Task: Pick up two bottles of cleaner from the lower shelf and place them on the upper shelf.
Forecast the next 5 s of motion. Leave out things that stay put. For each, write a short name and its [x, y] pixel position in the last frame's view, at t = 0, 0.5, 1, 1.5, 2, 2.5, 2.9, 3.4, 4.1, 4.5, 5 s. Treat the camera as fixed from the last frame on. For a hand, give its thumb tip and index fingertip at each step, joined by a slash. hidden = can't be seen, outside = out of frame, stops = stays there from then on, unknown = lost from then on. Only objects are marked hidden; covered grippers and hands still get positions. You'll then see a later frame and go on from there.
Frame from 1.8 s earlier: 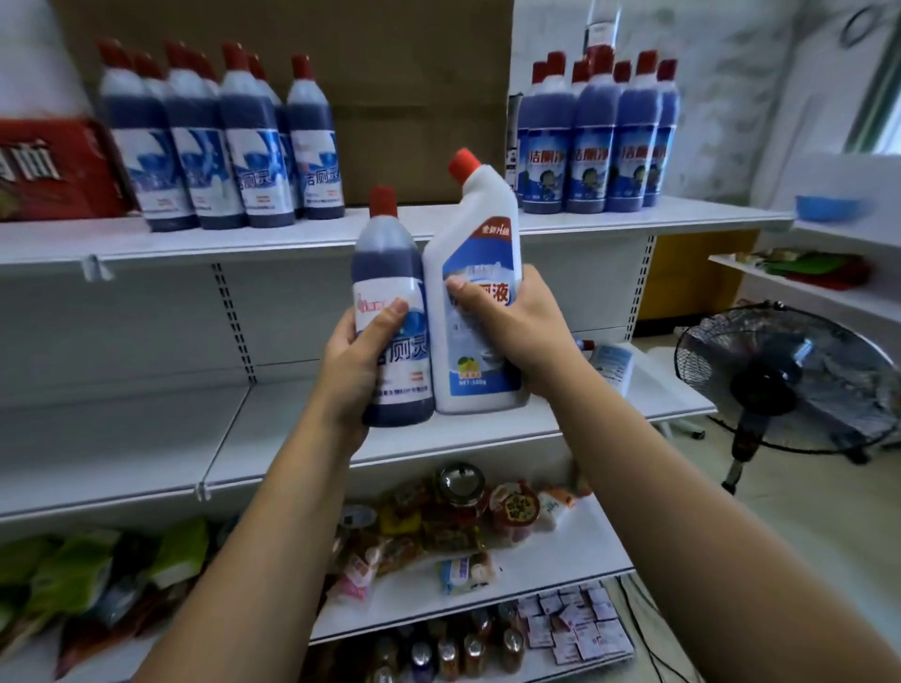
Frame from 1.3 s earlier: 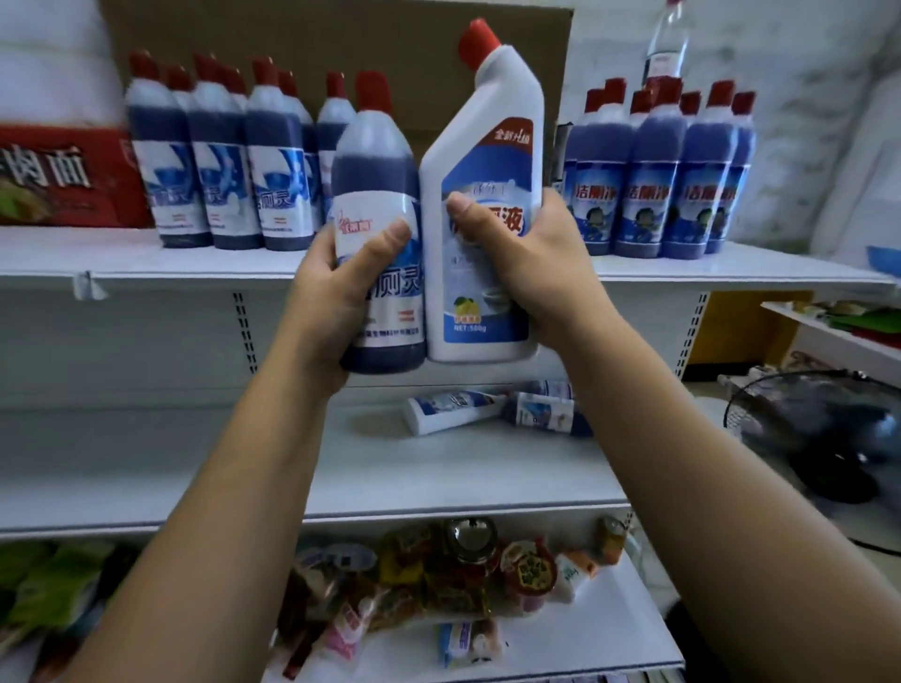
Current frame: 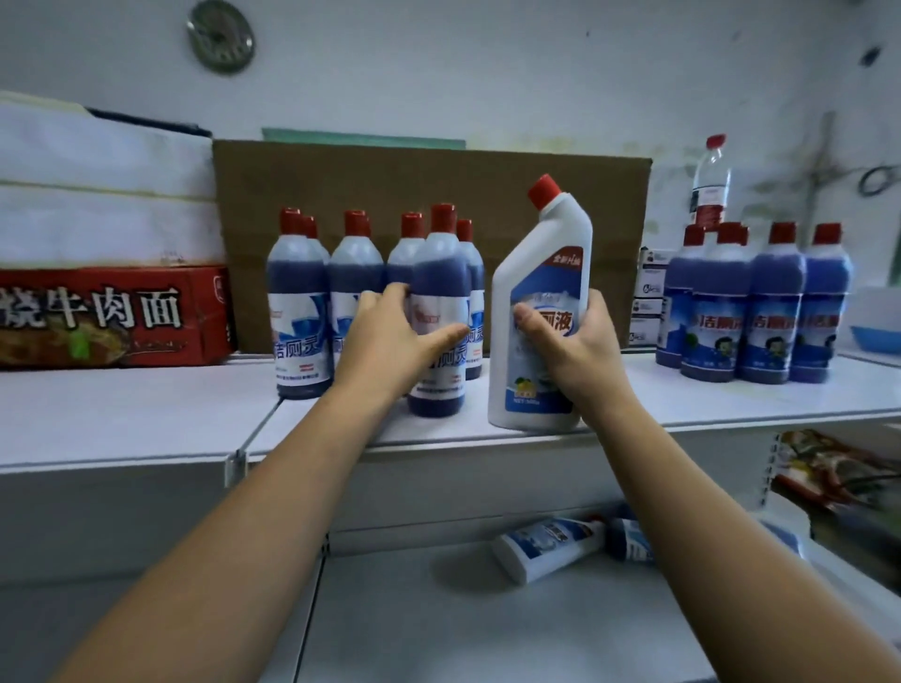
dark blue cleaner bottle with white label: [439, 318] [467, 312] stops
white angled-neck cleaner bottle: [539, 318] [545, 314] [579, 313] [579, 310] [547, 311] [188, 312] outside outside outside outside outside
left hand: [467, 321]/[420, 288] [498, 318]/[447, 302] [495, 320]/[452, 332] [483, 339]/[448, 369] [378, 409]/[363, 409] [23, 437]/[38, 443] outside outside outside outside outside
right hand: [516, 308]/[552, 290] [525, 307]/[557, 288] [563, 308]/[592, 288] [563, 310]/[591, 290] [516, 327]/[558, 291] [121, 342]/[205, 288] outside outside outside outside outside

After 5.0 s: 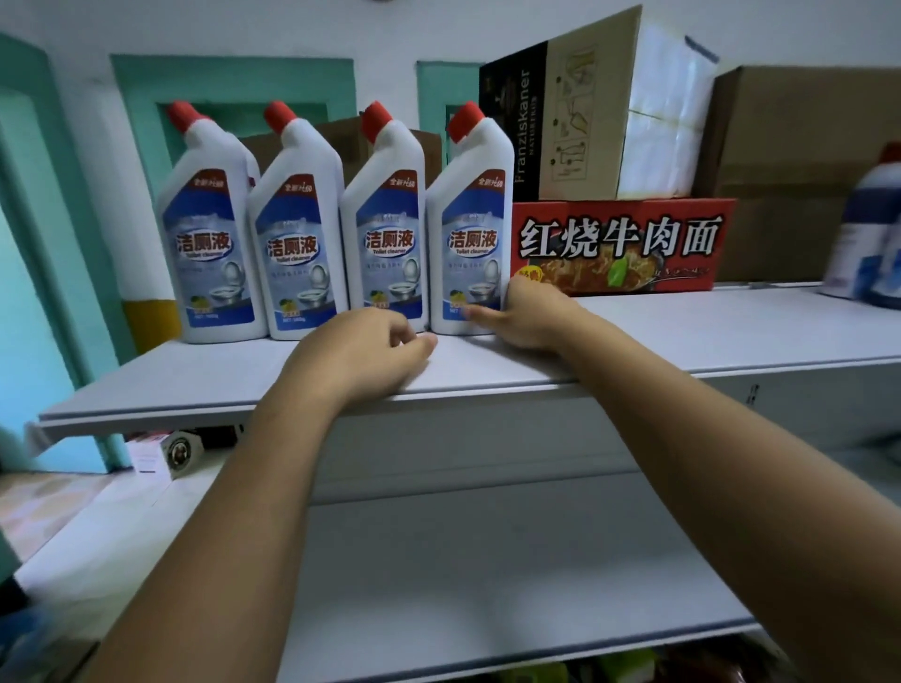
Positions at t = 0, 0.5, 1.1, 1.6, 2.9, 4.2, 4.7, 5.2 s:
left hand: [435, 333]/[423, 351] [673, 348]/[650, 352] outside outside outside outside outside outside
right hand: [460, 312]/[500, 316] [697, 346]/[691, 350] outside outside outside outside outside outside

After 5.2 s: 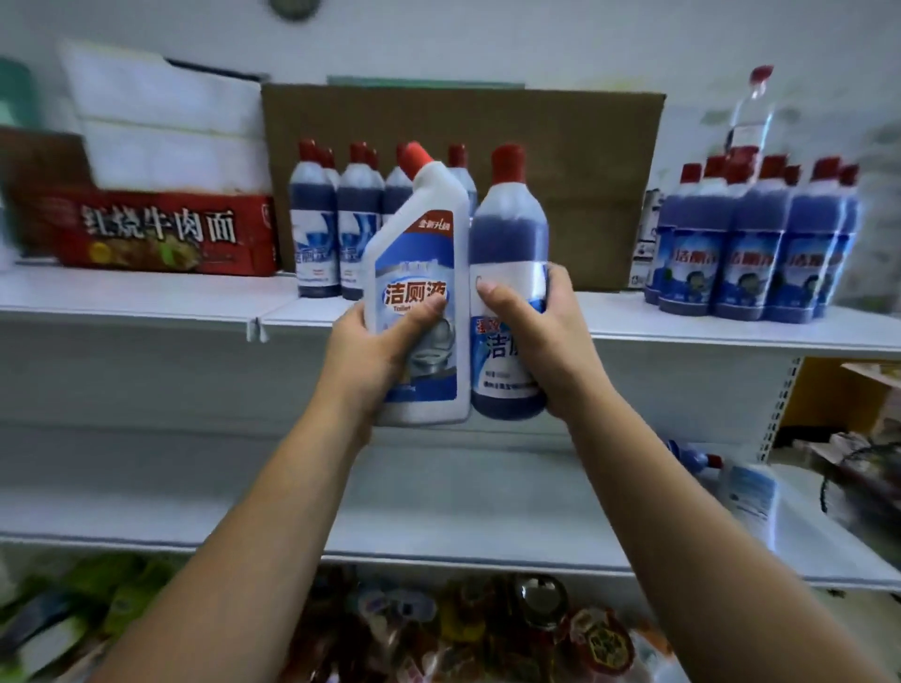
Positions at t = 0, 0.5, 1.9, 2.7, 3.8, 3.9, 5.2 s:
white angled-neck cleaner bottle: [417, 296] [204, 201] [143, 214] outside outside outside hidden
dark blue cleaner bottle with white label: [508, 292] [371, 212] [301, 223] stops
left hand: [444, 303]/[429, 298] [222, 200]/[201, 199] [135, 221]/[131, 210] outside outside outside [77, 419]/[132, 421]
right hand: [473, 283]/[509, 268] [332, 215]/[374, 193] [266, 282]/[271, 285] outside outside outside [165, 469]/[214, 454]

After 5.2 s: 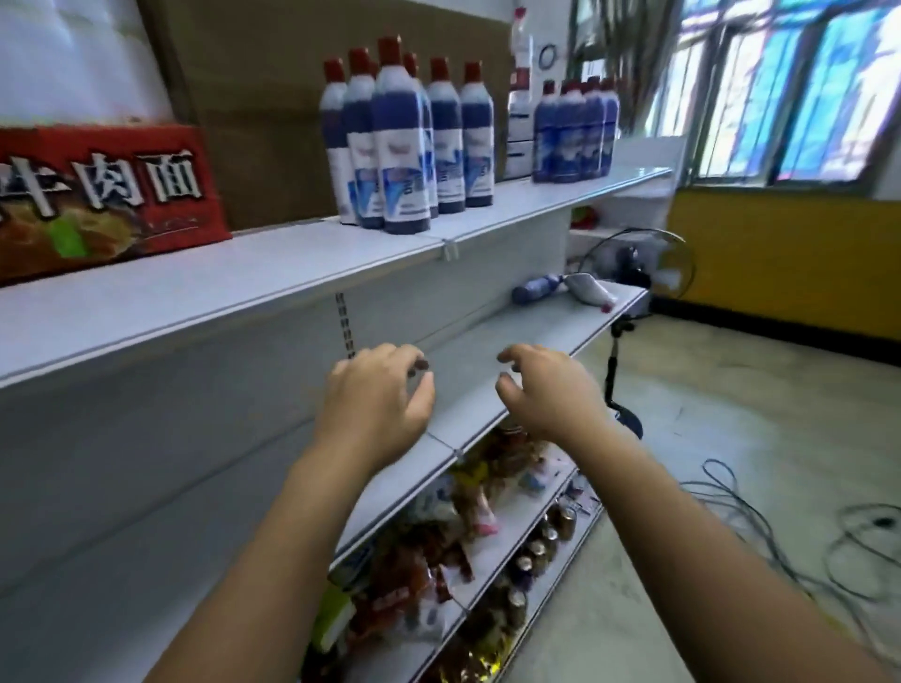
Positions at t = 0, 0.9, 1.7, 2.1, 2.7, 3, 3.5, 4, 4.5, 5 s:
purple-blue cleaner bottle with cartoon label: [535, 289] [535, 289] [535, 289] [540, 294] [544, 305] [559, 310] [599, 299] [663, 230] [660, 156] [645, 130]
white angled-neck cleaner bottle: [588, 290] [588, 290] [588, 290] [593, 297] [609, 284] [609, 272] [625, 283] [663, 223] [682, 148] [676, 134]
left hand: [430, 374]/[422, 372] [610, 305]/[595, 301] [564, 293]/[540, 277] [560, 292]/[536, 280] [559, 291]/[540, 297] [580, 303]/[551, 305] [613, 275]/[607, 292] [685, 209]/[674, 218] [678, 128]/[667, 144] [658, 115]/[643, 109]
right hand: [502, 374]/[499, 355] [693, 321]/[690, 310] [625, 291]/[594, 281] [602, 295]/[584, 289] [617, 285]/[602, 275] [616, 257]/[608, 260] [637, 254]/[627, 269] [689, 190]/[667, 209] [715, 118]/[688, 134] [703, 107]/[683, 119]

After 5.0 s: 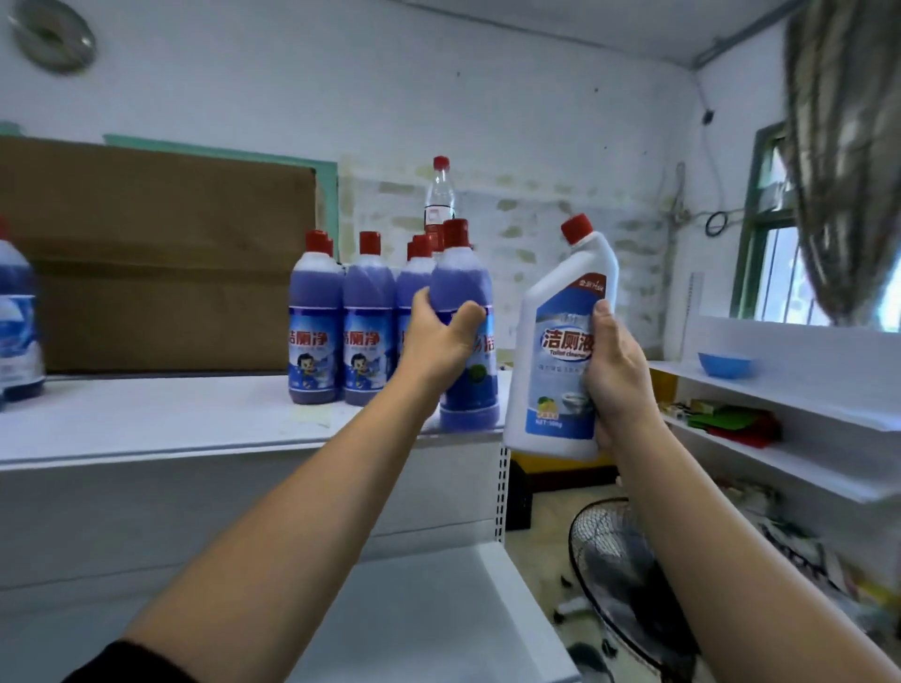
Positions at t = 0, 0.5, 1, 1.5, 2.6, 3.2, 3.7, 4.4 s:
purple-blue cleaner bottle with cartoon label: [463, 331] [491, 328] [475, 325] [476, 325] hidden hidden hidden hidden
white angled-neck cleaner bottle: [562, 349] [594, 367] [594, 385] [554, 406] outside outside hidden hidden
left hand: [474, 306]/[455, 292] [520, 324]/[478, 257] [496, 318]/[455, 255] [453, 365]/[440, 341] outside unknown
right hand: [597, 303]/[567, 321] [629, 324]/[606, 340] [627, 340]/[607, 357] [589, 360]/[566, 376] outside outside unknown

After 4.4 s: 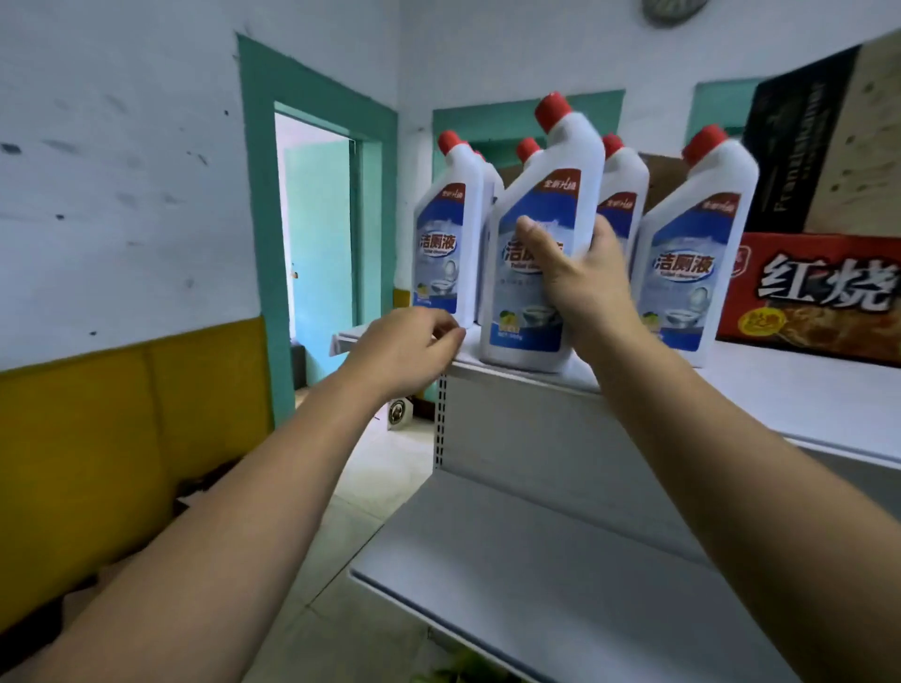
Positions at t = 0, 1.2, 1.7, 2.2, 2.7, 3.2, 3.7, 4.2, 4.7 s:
white angled-neck cleaner bottle: [542, 248] [511, 248] stops
left hand: [460, 328]/[460, 342] [463, 280]/[413, 219] [458, 240]/[443, 225] [459, 262]/[451, 238] [459, 264]/[454, 239] [446, 260]/[451, 241] stops
right hand: [521, 219]/[552, 213] [487, 318]/[536, 293] [490, 329]/[540, 305] [488, 326]/[536, 305] [488, 324]/[531, 305] [509, 303]/[557, 284] [642, 289]/[735, 251] [630, 319]/[682, 278] [650, 292]/[719, 258]

